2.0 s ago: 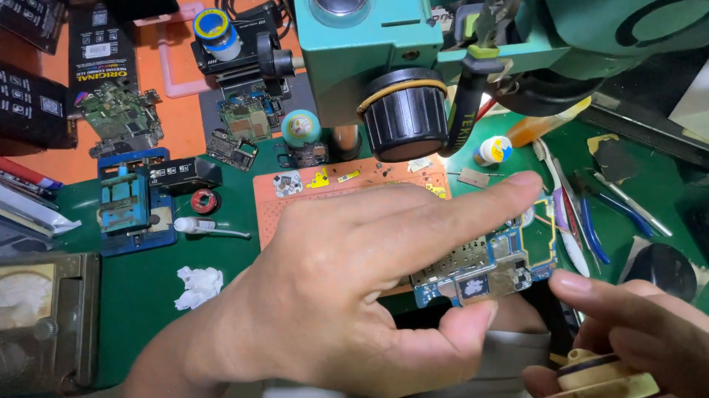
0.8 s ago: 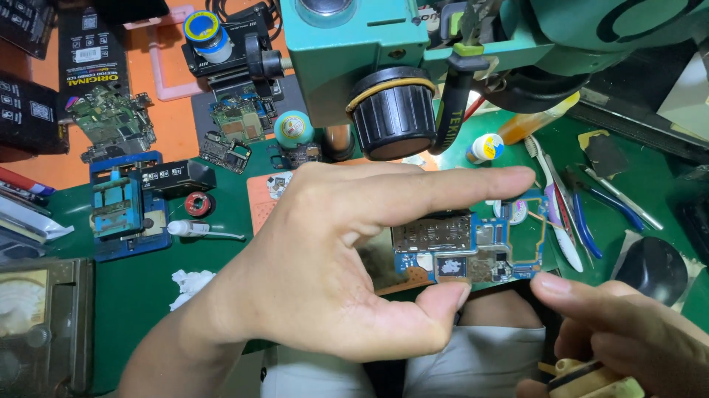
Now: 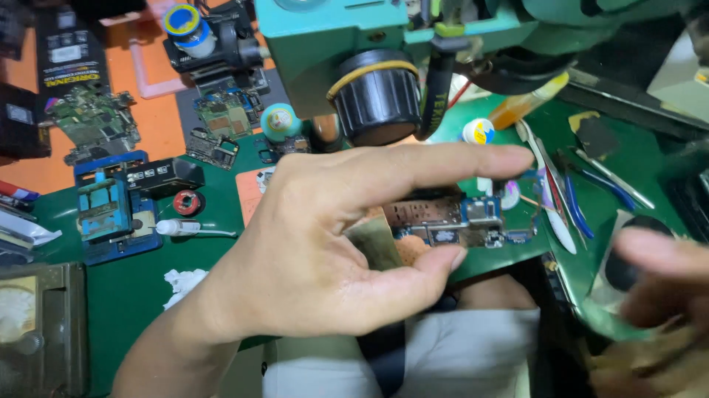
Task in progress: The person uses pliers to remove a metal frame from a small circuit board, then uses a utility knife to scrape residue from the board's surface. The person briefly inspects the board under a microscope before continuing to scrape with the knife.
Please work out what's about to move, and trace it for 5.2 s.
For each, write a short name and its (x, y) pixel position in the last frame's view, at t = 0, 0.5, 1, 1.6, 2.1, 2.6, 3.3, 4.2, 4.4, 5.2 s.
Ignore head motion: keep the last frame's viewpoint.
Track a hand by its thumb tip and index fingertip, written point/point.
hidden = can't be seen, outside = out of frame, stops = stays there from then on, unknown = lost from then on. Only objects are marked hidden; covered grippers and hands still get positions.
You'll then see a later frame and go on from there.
small blue circuit board: (463, 219) (389, 242) (371, 243) (369, 262) (377, 270) (384, 277) (385, 280) (383, 267) (386, 276) (385, 281)
blue-handled cutting pliers: (579, 184) (579, 184) (579, 184) (579, 184) (555, 232) (446, 281) (439, 283) (442, 291) (442, 284) (439, 286)
cream clip-on magnifier lens: (632, 201) (650, 152) (609, 154) (614, 151) stops
left hand: (441, 241)/(502, 171) (391, 242)/(417, 206) (351, 229)/(394, 209) (349, 277)/(376, 220) (365, 293)/(391, 232) (375, 299)/(397, 237) (381, 306)/(401, 245) (386, 301)/(389, 240) (383, 308)/(394, 245) (384, 312)/(400, 250)
right hand: (556, 367)/(587, 242) (632, 164)/(666, 155) (584, 170)/(612, 158) (565, 198)/(600, 168) (559, 245)/(543, 196) (433, 287)/(449, 250) (424, 287)/(443, 258) (433, 297)/(449, 270) (431, 287)/(448, 257) (426, 291)/(445, 260)

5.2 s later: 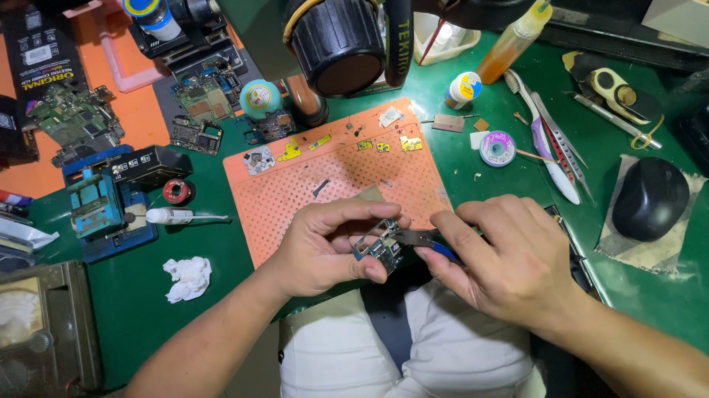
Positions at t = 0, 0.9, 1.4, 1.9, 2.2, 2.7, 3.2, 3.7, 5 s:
small blue circuit board: (380, 245) (380, 242) (382, 247) (381, 248) (383, 246) (287, 188) (358, 237) (396, 245) (368, 197)
blue-handled cutting pliers: (434, 242) (440, 238) (437, 243) (435, 245) (432, 243) (449, 246) (439, 235) (456, 230) (424, 228)
left hand: (380, 276)/(393, 213) (378, 268)/(389, 204) (381, 274)/(395, 209) (383, 278)/(397, 214) (396, 280)/(391, 219) (349, 191)/(323, 186) (396, 269)/(394, 268) (400, 251)/(416, 245) (358, 221)/(366, 155)
right hand: (423, 251)/(440, 218) (427, 245)/(443, 214) (423, 251)/(441, 218) (425, 252)/(443, 226) (426, 250)/(441, 227) (435, 246)/(456, 229) (423, 248)/(421, 252) (416, 248)/(434, 242) (428, 244)/(426, 204)

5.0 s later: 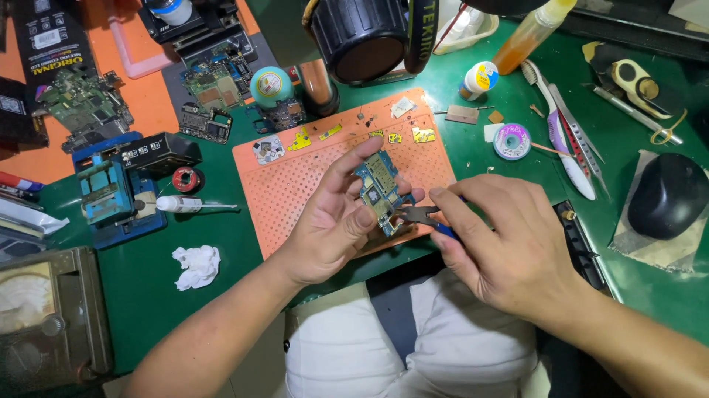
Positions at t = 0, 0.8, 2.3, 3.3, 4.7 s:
small blue circuit board: (379, 188) (385, 195) (378, 215) (366, 187) (382, 199)
blue-handled cutting pliers: (435, 220) (429, 226) (429, 248) hidden (437, 220)
left hand: (368, 211)/(377, 145) (376, 217)/(384, 153) (387, 244)/(381, 191) (369, 216)/(369, 223) (368, 215)/(356, 236)
right hand: (439, 237)/(438, 196) (432, 242)/(432, 208) (431, 259)/(426, 233) (464, 252)/(446, 205) (418, 246)/(406, 208)

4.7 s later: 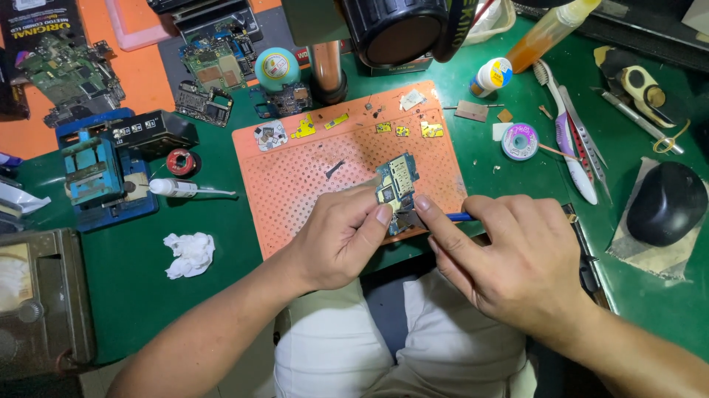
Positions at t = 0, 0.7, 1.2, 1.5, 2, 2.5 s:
small blue circuit board: (398, 192) (398, 192) (400, 195) (391, 194) (384, 203) (370, 182)
blue-handled cutting pliers: (452, 218) (452, 219) (460, 218) (460, 214) (472, 216) (472, 213)
left hand: (384, 208)/(367, 230) (385, 208)/(367, 232) (385, 207)/(358, 230) (377, 204)/(407, 207) (386, 233)/(392, 221) (391, 201)/(370, 155)
right hand: (429, 244)/(420, 204) (430, 250)/(418, 205) (474, 240)/(462, 195) (463, 228)/(455, 183) (470, 232)/(464, 183) (451, 239)/(433, 195)

